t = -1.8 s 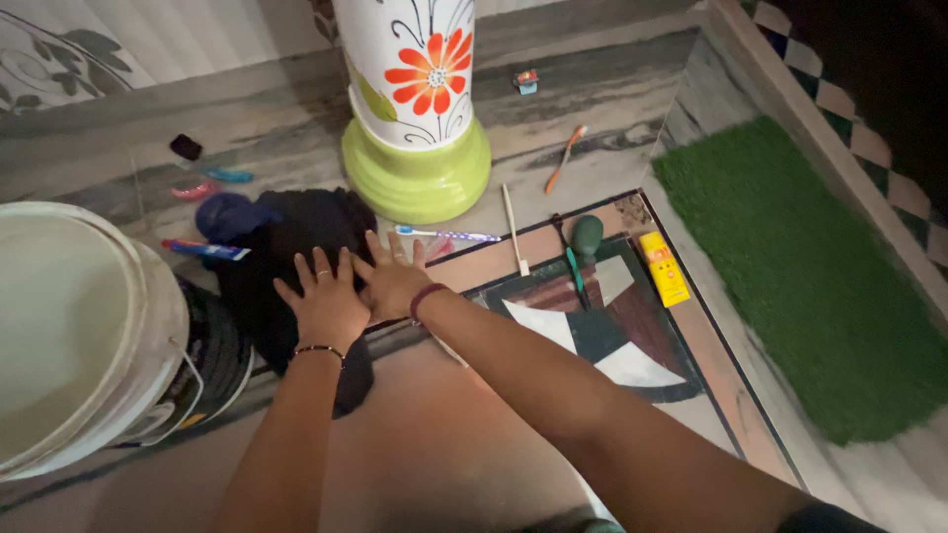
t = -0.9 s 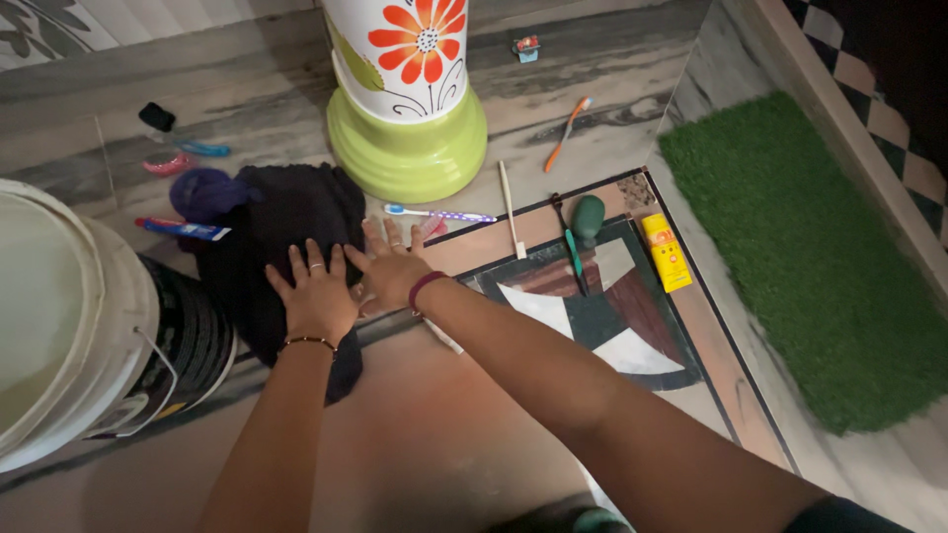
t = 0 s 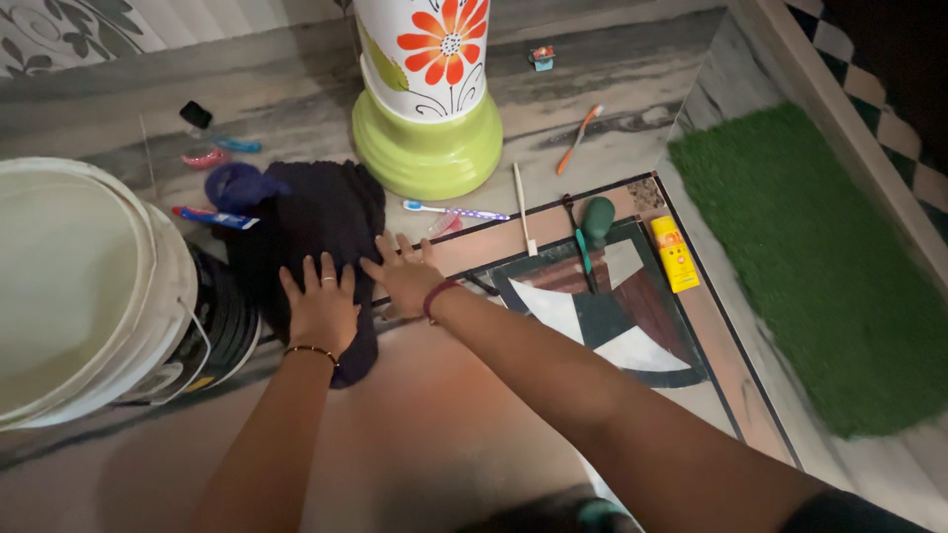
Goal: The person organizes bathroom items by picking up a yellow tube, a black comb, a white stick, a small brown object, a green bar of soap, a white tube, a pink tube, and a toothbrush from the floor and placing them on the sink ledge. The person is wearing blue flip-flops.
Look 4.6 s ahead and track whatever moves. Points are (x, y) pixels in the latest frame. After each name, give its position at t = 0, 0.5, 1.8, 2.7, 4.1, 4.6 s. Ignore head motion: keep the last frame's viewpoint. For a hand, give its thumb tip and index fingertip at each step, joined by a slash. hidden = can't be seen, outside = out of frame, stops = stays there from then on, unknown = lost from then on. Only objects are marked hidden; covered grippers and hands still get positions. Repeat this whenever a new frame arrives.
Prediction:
left hand: (356, 307)/(345, 265) (355, 308)/(357, 273) (351, 335)/(347, 316) (336, 344)/(334, 341) (443, 291)/(450, 250) (500, 246)/(494, 218)
right hand: (388, 322)/(363, 261) (384, 335)/(364, 279) (401, 319)/(375, 298) (410, 331)/(378, 304) (438, 279)/(421, 233) (506, 245)/(503, 213)

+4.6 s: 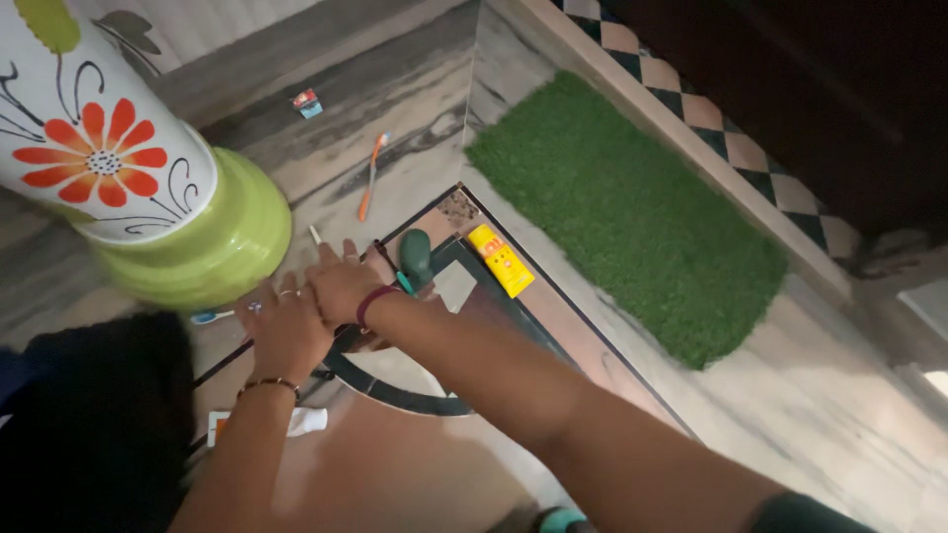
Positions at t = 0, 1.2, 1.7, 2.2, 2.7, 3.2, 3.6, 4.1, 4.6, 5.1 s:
yellow tube: (501, 259) (501, 259) (488, 263) (465, 269) (455, 286) (414, 294) (374, 334) (345, 359) (319, 363) (321, 355)
left hand: (323, 312)/(308, 283) (403, 288)/(382, 245) (407, 313)/(383, 276) (409, 322)/(392, 288) (398, 341)/(386, 312) (370, 363)/(363, 325) (370, 385)/(357, 348) (348, 398)/(338, 372) (291, 391)/(291, 374) (308, 367)/(299, 356)
right hand: (321, 315)/(311, 279) (448, 262)/(444, 224) (461, 278)/(466, 233) (454, 287)/(445, 243) (451, 298)/(458, 234) (413, 314)/(418, 243) (376, 355)/(367, 278) (337, 381)/(324, 311) (297, 372)/(298, 316) (299, 351)/(296, 311)

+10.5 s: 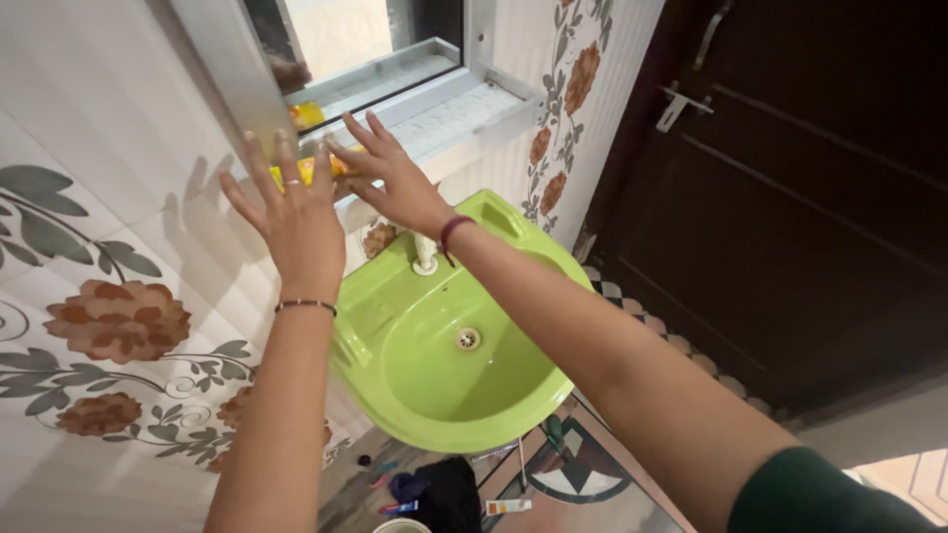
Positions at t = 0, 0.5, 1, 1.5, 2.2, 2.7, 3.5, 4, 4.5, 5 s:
yellow tube: (314, 170) (376, 256) stops
green and black toothbrush: (554, 441) (554, 441) (554, 441) (554, 441) (554, 441) (554, 441) (554, 441) (554, 441) (572, 471) (564, 466)
left hand: (323, 184)/(321, 153) (465, 276)/(442, 243) (643, 346)/(622, 323) (731, 399)/(705, 372) (690, 405)/(675, 383) (644, 420)/(636, 408) (594, 475)/(591, 459) (586, 480)/(585, 462) (591, 489)/(591, 473) (586, 490)/(585, 471)
right hand: (352, 187)/(327, 146) (467, 282)/(445, 245) (636, 353)/(617, 321) (720, 406)/(700, 373) (681, 411)/(669, 382) (646, 422)/(635, 404) (606, 483)/(590, 459) (585, 493)/(576, 470) (591, 503)/(591, 484) (587, 497)/(579, 476)

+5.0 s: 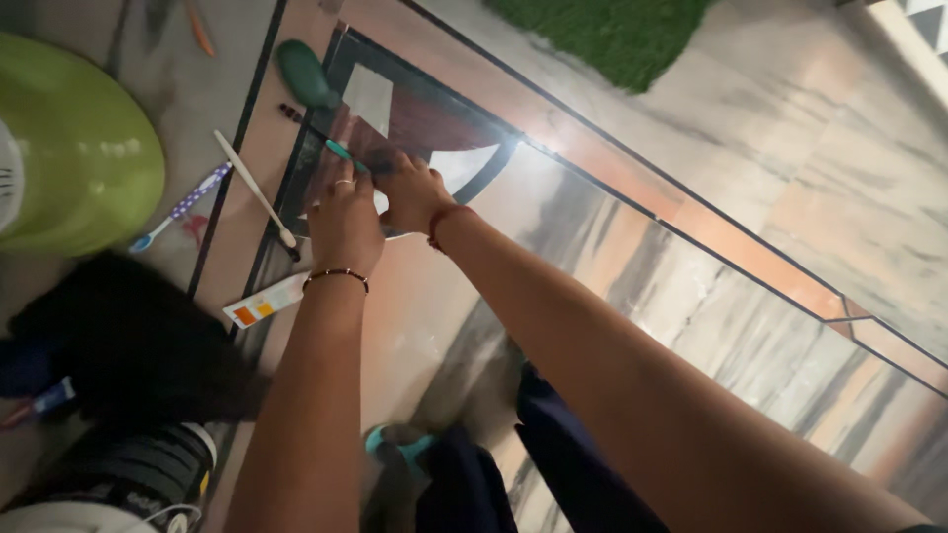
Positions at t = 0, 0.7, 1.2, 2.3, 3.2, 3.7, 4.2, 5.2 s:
green and black toothbrush: (341, 151) (337, 163) (377, 118) hidden hidden hidden hidden hidden
left hand: (368, 214)/(366, 170) (369, 215)/(370, 168) (450, 291)/(486, 221) unknown
right hand: (380, 221)/(367, 175) (376, 219)/(371, 188) (473, 273)/(488, 244) unknown

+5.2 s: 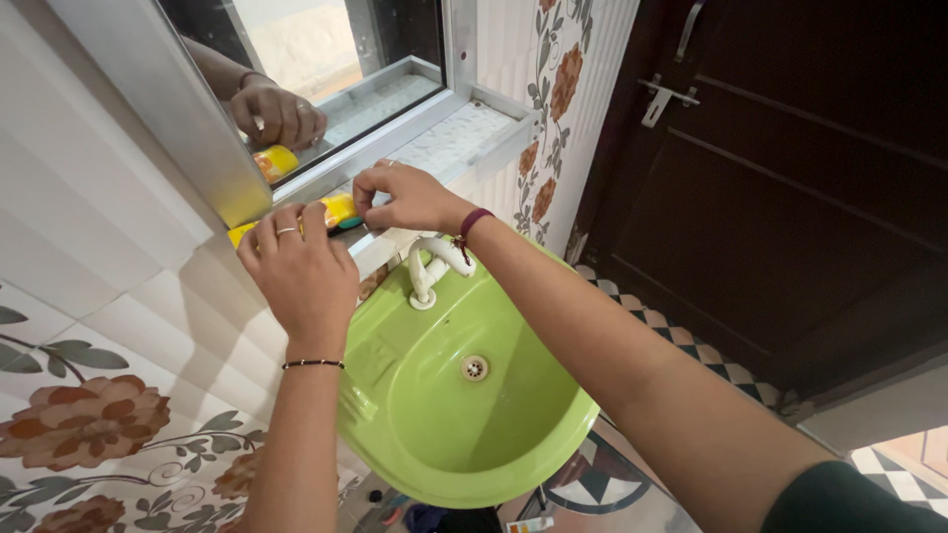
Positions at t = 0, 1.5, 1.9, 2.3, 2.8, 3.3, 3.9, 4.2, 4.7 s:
left hand: (328, 237)/(320, 210) (419, 268)/(406, 244) (572, 326)/(555, 284) (693, 377)/(670, 325) (799, 433)/(774, 386) (792, 443)/(771, 398) (739, 411)/(726, 371) (725, 407)/(715, 369) (674, 446)/(669, 425)
right hand: (369, 222)/(372, 215) (424, 296)/(412, 241) (565, 343)/(561, 288) (691, 383)/(681, 333) (796, 445)/(787, 391) (789, 447)/(781, 399) (731, 416)/(731, 369) (715, 413)/(716, 371) (671, 456)/(673, 425)

